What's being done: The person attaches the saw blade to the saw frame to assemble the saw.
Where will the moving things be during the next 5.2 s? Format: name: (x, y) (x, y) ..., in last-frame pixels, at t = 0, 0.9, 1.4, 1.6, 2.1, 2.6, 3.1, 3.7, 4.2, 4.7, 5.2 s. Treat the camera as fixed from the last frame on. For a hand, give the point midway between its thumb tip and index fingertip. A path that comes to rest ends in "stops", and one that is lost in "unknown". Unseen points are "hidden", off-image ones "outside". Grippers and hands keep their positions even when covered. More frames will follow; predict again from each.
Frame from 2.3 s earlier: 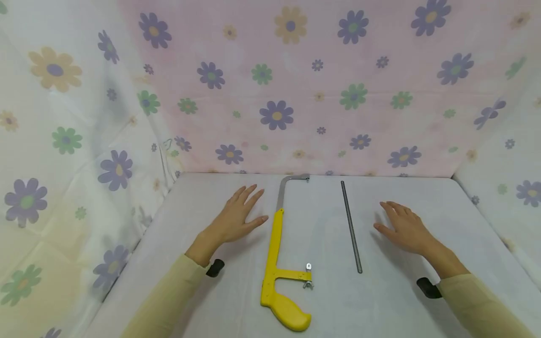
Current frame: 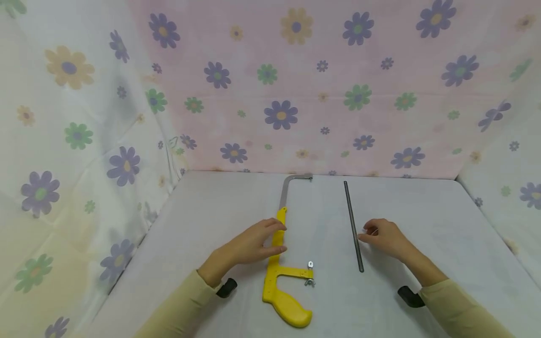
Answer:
thin dark metal saw blade: (353, 226) (353, 226) (353, 226) (353, 226) (353, 226) (352, 226) (349, 225) (348, 225) (347, 226) (345, 227) (340, 226)
left hand: (280, 240) (289, 257) (293, 265) (293, 268) (294, 273) stops
right hand: (355, 234) (350, 238) (351, 239) (351, 239) (353, 238) (352, 238) (352, 237) (351, 238) (349, 236) (345, 238) (339, 238)

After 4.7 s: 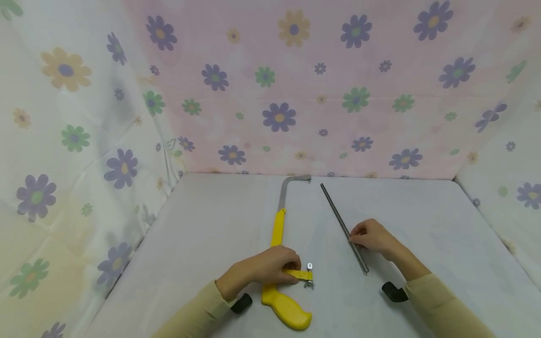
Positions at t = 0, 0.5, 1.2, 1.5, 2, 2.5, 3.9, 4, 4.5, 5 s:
thin dark metal saw blade: (344, 228) (339, 227) (330, 226) (326, 226) (322, 222) (318, 221) (313, 222) stops
right hand: (344, 240) (338, 240) (327, 238) (325, 237) (319, 234) (316, 232) (309, 234) (308, 234) stops

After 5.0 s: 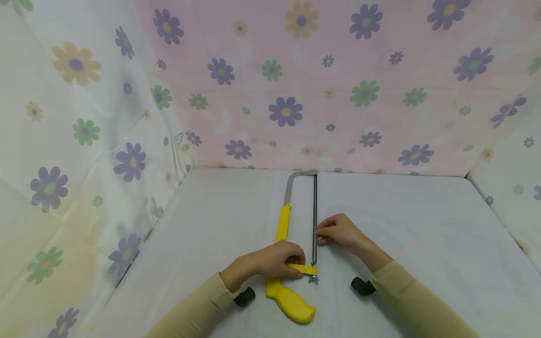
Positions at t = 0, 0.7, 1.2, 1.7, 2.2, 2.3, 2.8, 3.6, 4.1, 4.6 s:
right hand: (310, 231) (311, 231) (311, 231) (311, 232) (311, 233) (310, 233) (313, 235) (315, 270) (312, 285) (309, 288)

